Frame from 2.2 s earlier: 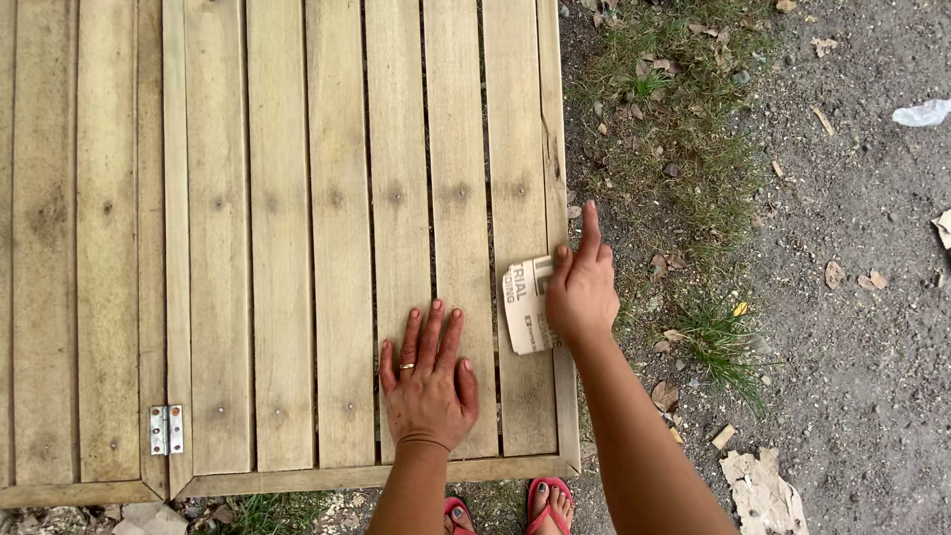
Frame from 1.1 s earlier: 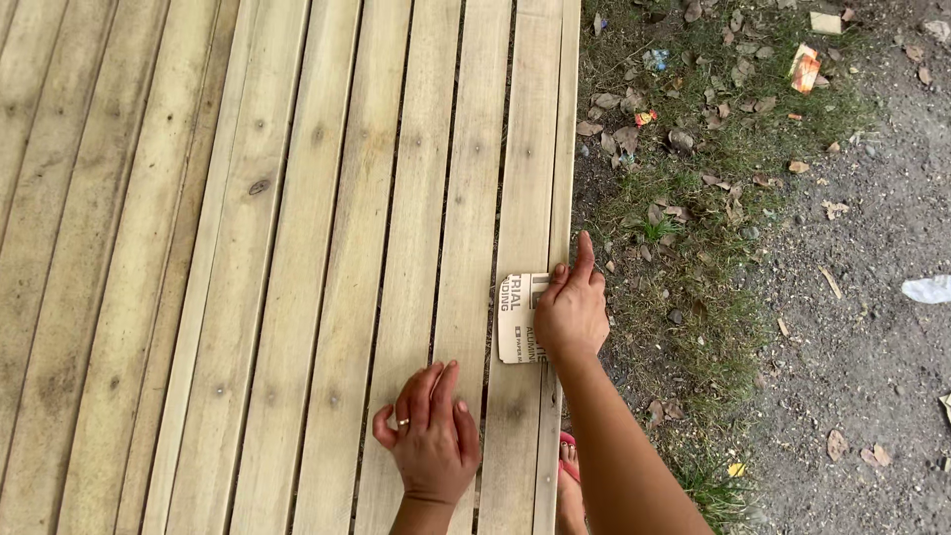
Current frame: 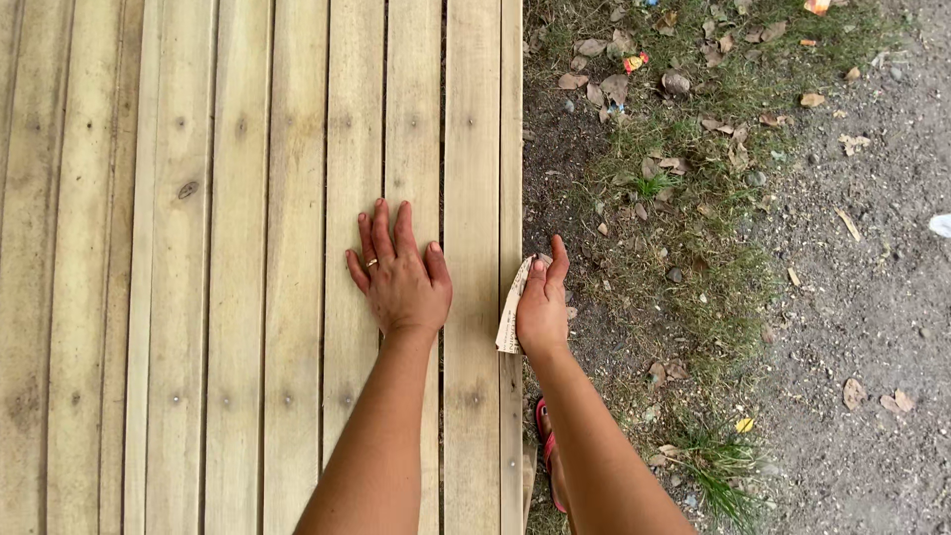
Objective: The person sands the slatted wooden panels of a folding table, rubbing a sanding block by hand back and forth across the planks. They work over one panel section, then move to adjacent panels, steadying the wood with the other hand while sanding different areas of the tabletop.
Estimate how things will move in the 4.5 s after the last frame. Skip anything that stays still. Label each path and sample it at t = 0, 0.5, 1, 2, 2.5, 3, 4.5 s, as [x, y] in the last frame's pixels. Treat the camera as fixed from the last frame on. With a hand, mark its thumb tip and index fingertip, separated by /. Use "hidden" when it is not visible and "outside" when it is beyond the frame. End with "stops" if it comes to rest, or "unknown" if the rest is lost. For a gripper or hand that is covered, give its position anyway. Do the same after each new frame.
folded sandpaper with printed beige backing: [519, 306] outside outside outside outside outside [505, 295]
left hand: [434, 243]/[402, 195] [450, 486]/[428, 437] [448, 495]/[429, 444] [451, 495]/[434, 444] [452, 495]/[435, 444] [452, 501]/[432, 450] [455, 253]/[451, 207]
right hand: [539, 251]/[563, 219] [549, 477]/[562, 459] [554, 507]/[565, 475] [553, 507]/[566, 494] [542, 528]/[556, 486] [540, 496]/[554, 451] [530, 227]/[568, 194]

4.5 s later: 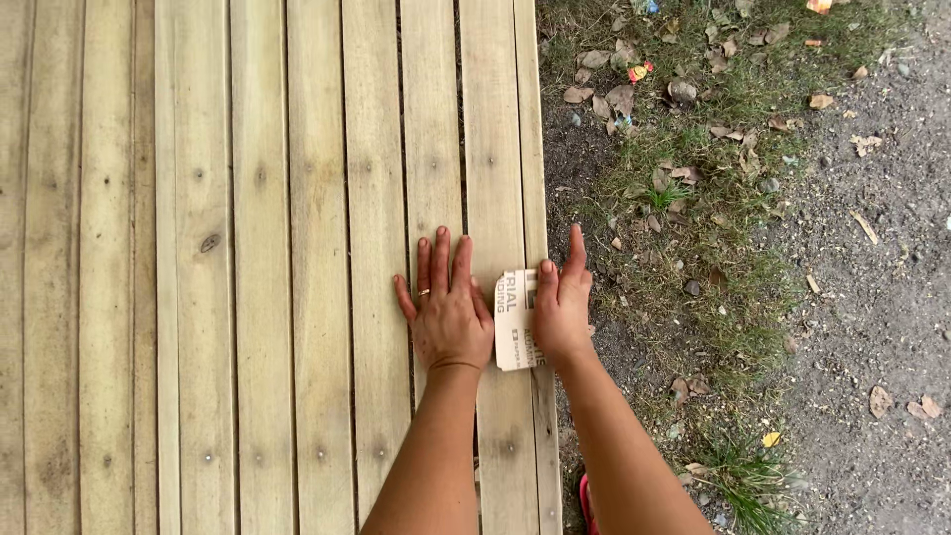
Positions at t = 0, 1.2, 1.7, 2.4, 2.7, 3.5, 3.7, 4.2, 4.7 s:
folded sandpaper with printed beige backing: [525, 318] [510, 276] [510, 158] outside [498, 0] outside [504, 113] outside [496, 66]
left hand: [471, 277]/[464, 230] [451, 317]/[432, 264] [454, 295]/[438, 263] outside outside outside outside [438, 5]/outside [436, 1]/outside
right hand: [547, 249]/[583, 212] [526, 230]/[536, 225] [529, 97]/[546, 102] outside outside outside [515, 54]/[534, 44] outside [513, 21]/[539, 7]

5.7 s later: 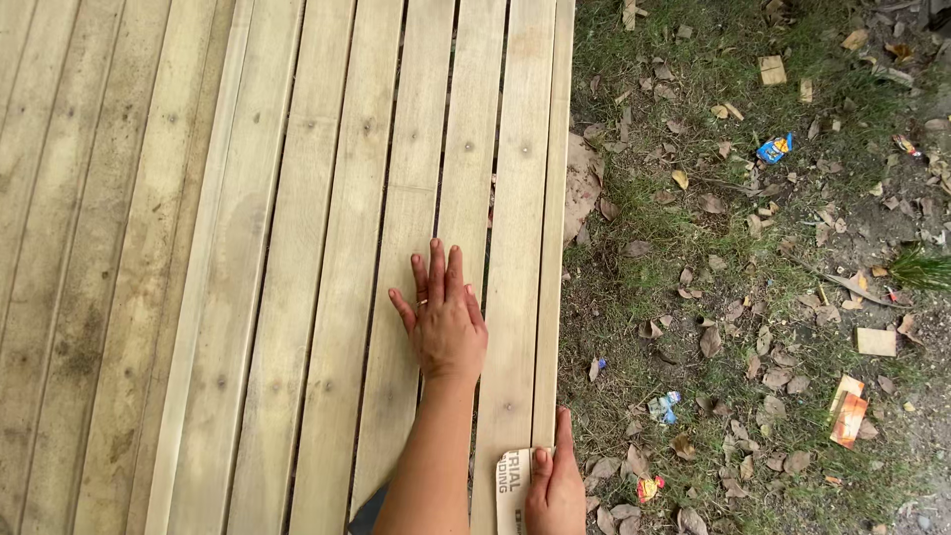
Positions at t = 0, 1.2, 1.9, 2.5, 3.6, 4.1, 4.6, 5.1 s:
folded sandpaper with printed beige backing: [517, 493] [534, 153] [525, 173] [521, 216] [526, 195] [494, 421] outside outside
left hand: [470, 292]/[455, 250] [458, 321]/[442, 291] [480, 114]/[471, 75] [479, 132]/[471, 93] [489, 147]/[465, 111] [479, 449]/[419, 453] outside outside
right hand: [545, 418]/[570, 383] [558, 93]/[576, 96] [546, 121]/[570, 113] [542, 174]/[567, 149] [549, 139]/[580, 118] [502, 344]/[532, 297] outside outside

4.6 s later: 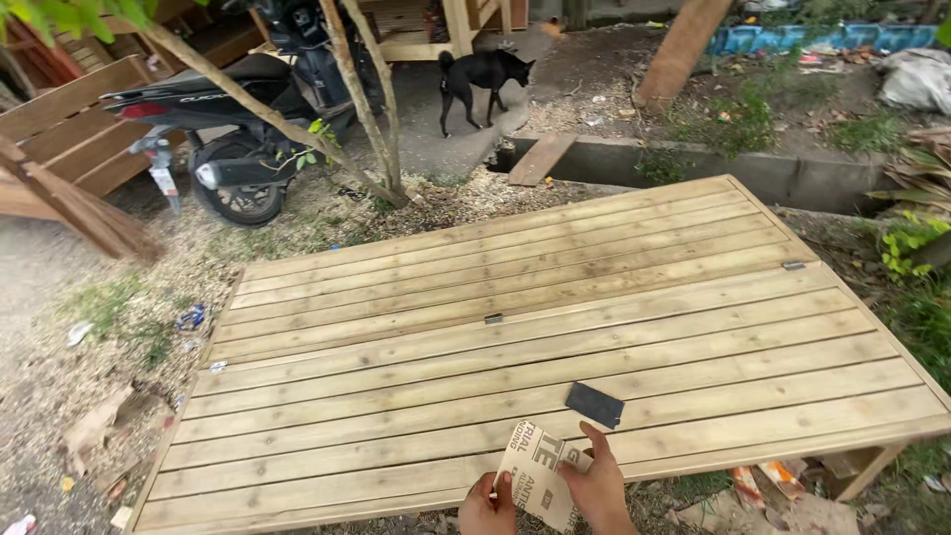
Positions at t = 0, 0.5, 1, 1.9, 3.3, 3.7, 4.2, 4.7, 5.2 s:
folded sandpaper with printed beige backing: [544, 473] [513, 459] [390, 482] [169, 517] outside [212, 445] outside [199, 487] [200, 496]
left hand: [508, 457]/[510, 458] [484, 471]/[483, 473] [385, 491]/[389, 495] [141, 506]/[165, 494] [194, 506]/[183, 509] [210, 418]/[200, 424] [181, 526]/[168, 523] [202, 462]/[191, 459] [199, 476]/[210, 471]
right hand: [553, 454]/[583, 411] [524, 493]/[527, 396] [410, 504]/[387, 459] [163, 502]/[166, 500] [229, 490]/[246, 453] [222, 497]/[238, 459] [231, 491]/[248, 456] [236, 484]/[248, 455] [233, 483]/[247, 454]

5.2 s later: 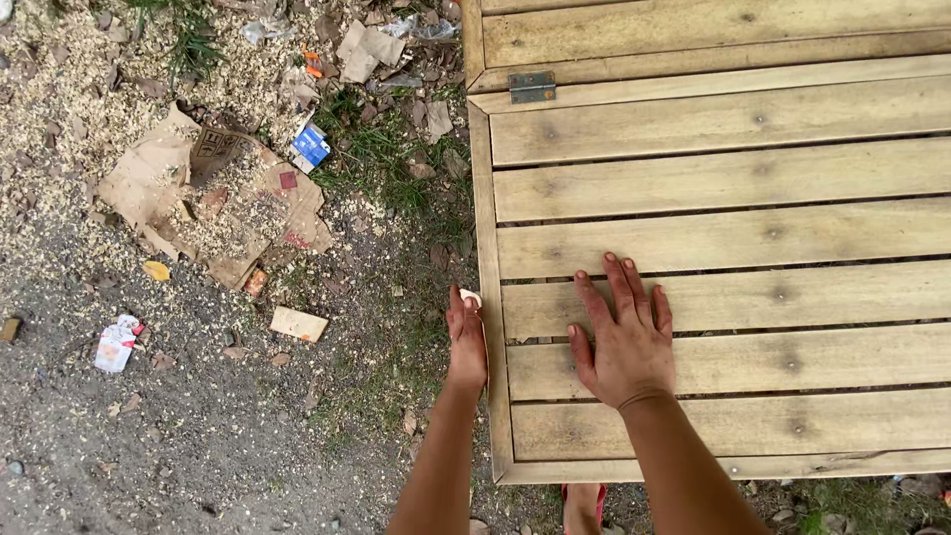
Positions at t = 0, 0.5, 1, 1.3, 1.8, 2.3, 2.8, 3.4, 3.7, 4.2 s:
folded sandpaper with printed beige backing: [474, 327] [494, 350] [495, 313] [506, 458] [507, 473] [506, 469] [505, 440] [497, 417] [489, 394] [499, 471]
left hand: [473, 300]/[458, 279] [486, 304]/[448, 287] [493, 283]/[435, 267] [493, 412]/[442, 390] [496, 421]/[446, 398] [491, 416]/[444, 396] [487, 386]/[445, 364] [480, 367]/[440, 345] [475, 344]/[439, 321] [482, 410]/[447, 379]

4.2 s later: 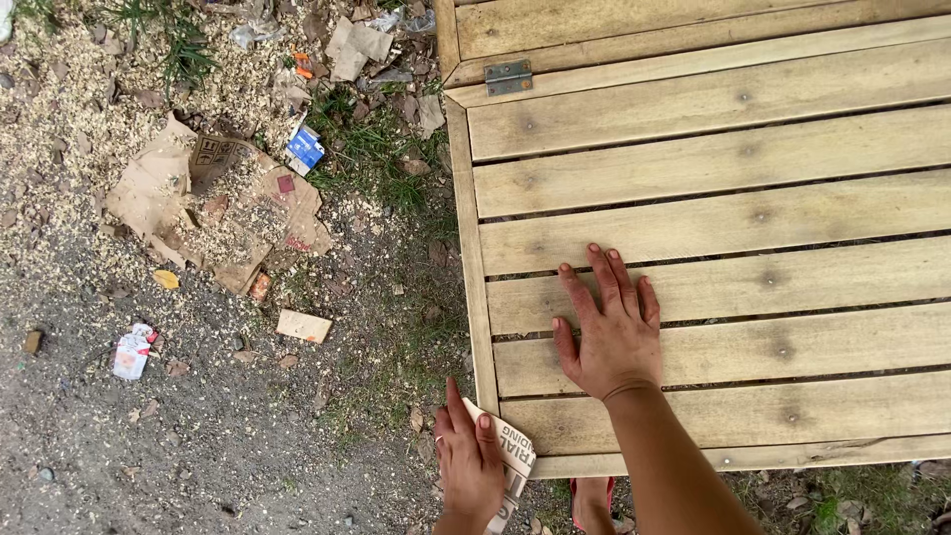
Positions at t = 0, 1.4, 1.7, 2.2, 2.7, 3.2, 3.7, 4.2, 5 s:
folded sandpaper with printed beige backing: [496, 464] [468, 254] [474, 280] [482, 349] [473, 223] [474, 234] [463, 181] [466, 205] [442, 209]
left hand: [477, 404]/[443, 375] [458, 209]/[413, 198] [457, 227]/[415, 222] [461, 284]/[419, 274] [455, 169]/[421, 169] [455, 186]/[422, 183] [447, 127]/[410, 128] [499, 177]/[439, 145] [459, 148]/[437, 154]
right hand: [559, 318]/[564, 264] [556, 347]/[563, 293] [556, 338]/[564, 285] [549, 263]/[560, 206] [545, 219]/[548, 162] [545, 217]/[548, 162] [547, 213]/[549, 157] [547, 213]/[549, 158] [545, 221]/[547, 163]

